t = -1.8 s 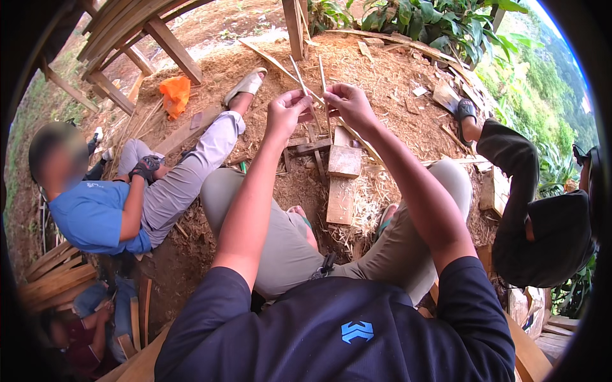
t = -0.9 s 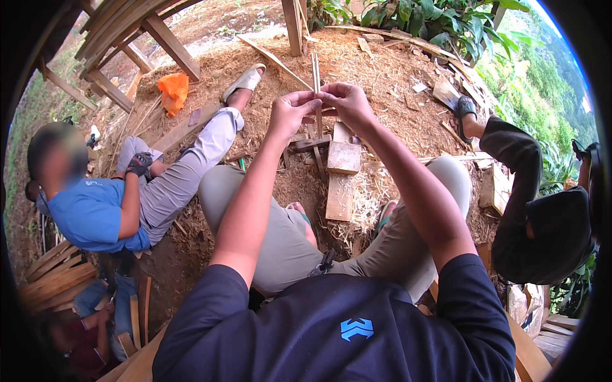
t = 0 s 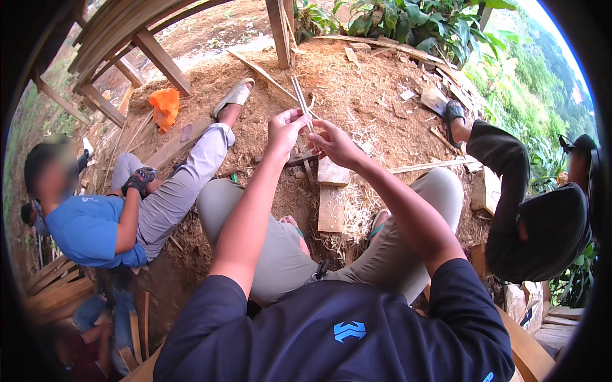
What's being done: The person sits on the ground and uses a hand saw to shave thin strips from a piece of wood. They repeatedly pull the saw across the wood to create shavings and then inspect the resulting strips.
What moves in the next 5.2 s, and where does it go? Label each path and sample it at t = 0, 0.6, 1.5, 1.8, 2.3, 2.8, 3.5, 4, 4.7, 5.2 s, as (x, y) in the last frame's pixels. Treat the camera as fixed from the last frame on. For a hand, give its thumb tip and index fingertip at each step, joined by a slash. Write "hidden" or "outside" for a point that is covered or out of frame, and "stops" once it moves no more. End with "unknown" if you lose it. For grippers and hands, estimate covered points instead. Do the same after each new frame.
thin wooden chopstick: (303, 107) (334, 110) (341, 152) (339, 167) (338, 135) (349, 141) (372, 136) (374, 136) (371, 122) (360, 138)
thin wooden chopstick: (306, 105) (336, 112) (346, 153) (342, 169) (341, 136) (351, 143) (374, 137) (376, 138) (372, 125) (364, 137)
left hand: (309, 115)/(307, 111) (303, 108)/(306, 110) (340, 126)/(340, 128) (343, 135)/(347, 141) (337, 129)/(340, 129) (345, 141)/(347, 133) (332, 124)/(334, 125) (362, 153)/(360, 163) (334, 134)/(330, 126) (320, 109)/(322, 98)
right hand: (310, 135)/(311, 123) (354, 106)/(352, 107) (333, 165)/(333, 164) (328, 163)/(333, 170) (330, 145)/(346, 151) (331, 152)/(345, 158) (382, 101)/(380, 115) (388, 105)/(386, 120) (367, 111)/(357, 114) (349, 128)/(345, 105)

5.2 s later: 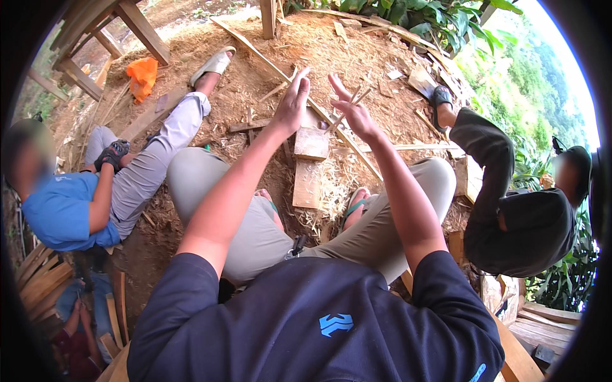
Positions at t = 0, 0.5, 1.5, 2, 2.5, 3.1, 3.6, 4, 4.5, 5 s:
thin wooden chopstick: (344, 111) (362, 35) (338, 119) (346, 99) (183, 227) (172, 328) (368, 101) (369, 37) outside hidden
thin wooden chopstick: (349, 111) (367, 43) (340, 120) (348, 100) (160, 244) (150, 365) (374, 103) (375, 43) outside hidden
left hand: (304, 76)/(307, 66) (335, 8)/outside (315, 107)/(305, 100) (307, 105)/(301, 97) (303, 91)/(300, 92) (305, 86)/(303, 88) (309, 86)/(307, 89) (324, 17)/outside unknown
right hand: (334, 99)/(331, 76) (342, 8)/outside (329, 119)/(330, 116) (336, 94)/(324, 100) outside unknown

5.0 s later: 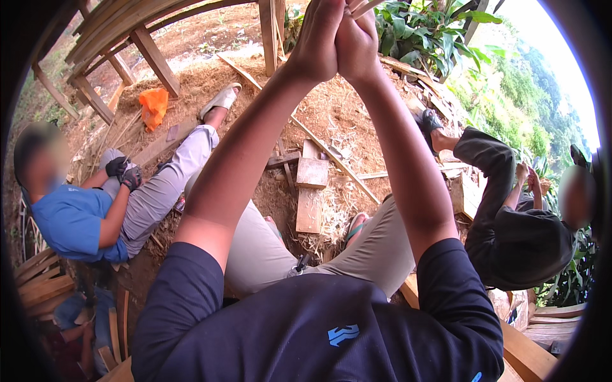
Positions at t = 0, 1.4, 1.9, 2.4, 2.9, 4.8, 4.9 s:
thin wooden chopstick: hidden (338, 153) (342, 141) (344, 143) (341, 140) (341, 128) (344, 140)
thin wooden chopstick: hidden (340, 155) (345, 143) (346, 145) (343, 143) (342, 130) (345, 143)
left hand: outside (312, 145)/(309, 144) (319, 138)/(315, 146) (323, 154)/(321, 161) (314, 147)/(310, 153) (253, 95)/(261, 97) (252, 96)/(260, 98)

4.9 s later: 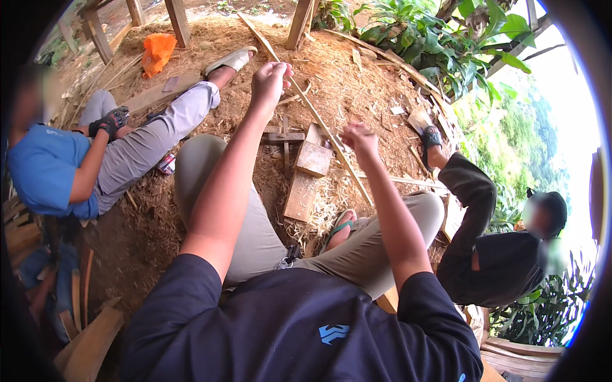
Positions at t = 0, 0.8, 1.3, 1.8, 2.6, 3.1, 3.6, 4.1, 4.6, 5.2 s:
thin wooden chopstick: (360, 137) (413, 136) (347, 155) (369, 74) (400, 29) (364, 93) (341, 129) (352, 126) (358, 94) (366, 119)
thin wooden chopstick: (361, 139) (414, 149) (348, 160) (371, 81) (402, 33) (366, 95) (346, 130) (355, 127) (363, 98) (368, 122)
left hand: (283, 65)/(290, 69) (284, 61)/(291, 65) (285, 64)/(291, 68) (354, 68)/(359, 67) (393, 26)/(407, 20) (353, 65)/(337, 56) (329, 132)/(325, 130) (340, 114)/(324, 103) (335, 85)/(342, 95) (339, 96)/(348, 124)
right hand: (347, 130)/(347, 127) (424, 134)/(436, 124) (342, 154)/(344, 152) (357, 79)/(349, 72) (385, 34)/(390, 18) (362, 86)/(360, 74) (346, 117)/(331, 114) (348, 110)/(341, 116) (355, 89)/(352, 80) (370, 102)/(351, 96)

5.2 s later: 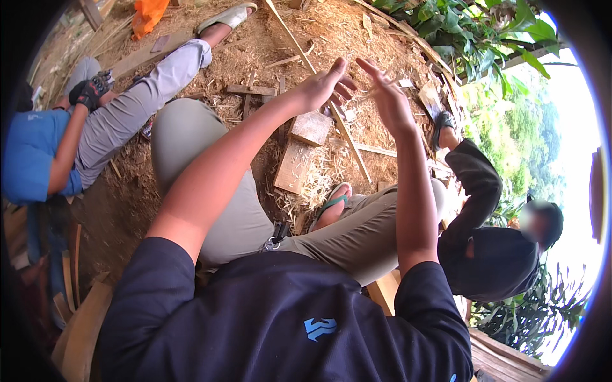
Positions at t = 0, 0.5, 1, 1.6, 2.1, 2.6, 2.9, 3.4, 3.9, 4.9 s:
thin wooden chopstick: (375, 89) (352, 91) (359, 88) (350, 74) (337, 56) (335, 57) (325, 50) (338, 60) (350, 83) (335, 102)
thin wooden chopstick: (378, 93) (359, 97) (365, 94) (365, 81) (374, 67) (356, 64) (365, 66) (368, 89) (352, 86) (337, 105)
left hand: (346, 59)/(353, 92) (333, 58)/(353, 104) (340, 68)/(354, 101) (343, 84)/(342, 97) (324, 66)/(331, 78) (323, 65)/(330, 74) (319, 60)/(323, 64) (330, 68)/(334, 73) (345, 94)/(344, 93) (318, 55)/(319, 47)
right hand: (383, 71)/(360, 60) (361, 76)/(341, 69) (367, 76)/(345, 65) (372, 78)/(368, 82) (387, 75)/(383, 76) (376, 78)/(377, 82) (384, 76)/(385, 78) (389, 76)/(382, 70) (374, 72)/(366, 68) (337, 99)/(349, 81)

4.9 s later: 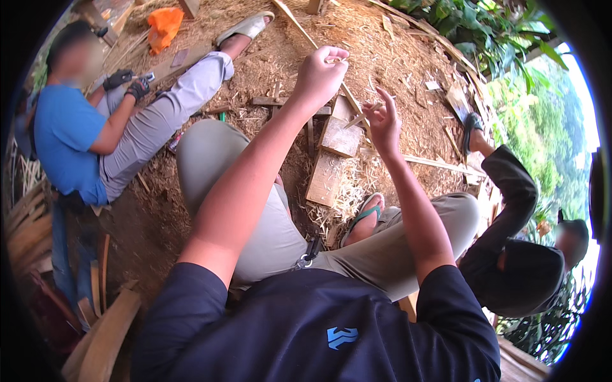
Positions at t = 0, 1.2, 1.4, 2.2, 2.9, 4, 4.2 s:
thin wooden chopstick: (364, 113) (397, 93) (405, 98) (407, 85) (416, 86) stops
thin wooden chopstick: (366, 116) (398, 96) (406, 101) (406, 95) (415, 93) stops
left hand: (343, 65)/(344, 56) (364, 89)/(373, 81) (366, 95)/(373, 89) (365, 89)/(366, 84) (356, 96)/(358, 75) (369, 81)/(368, 87) (366, 78)/(367, 84)
right hand: (366, 109)/(377, 90) (396, 90)/(396, 88) (393, 95)/(395, 93) (398, 85)/(391, 79) (412, 83)/(408, 81) (415, 82)/(411, 78) (417, 80)/(413, 76)

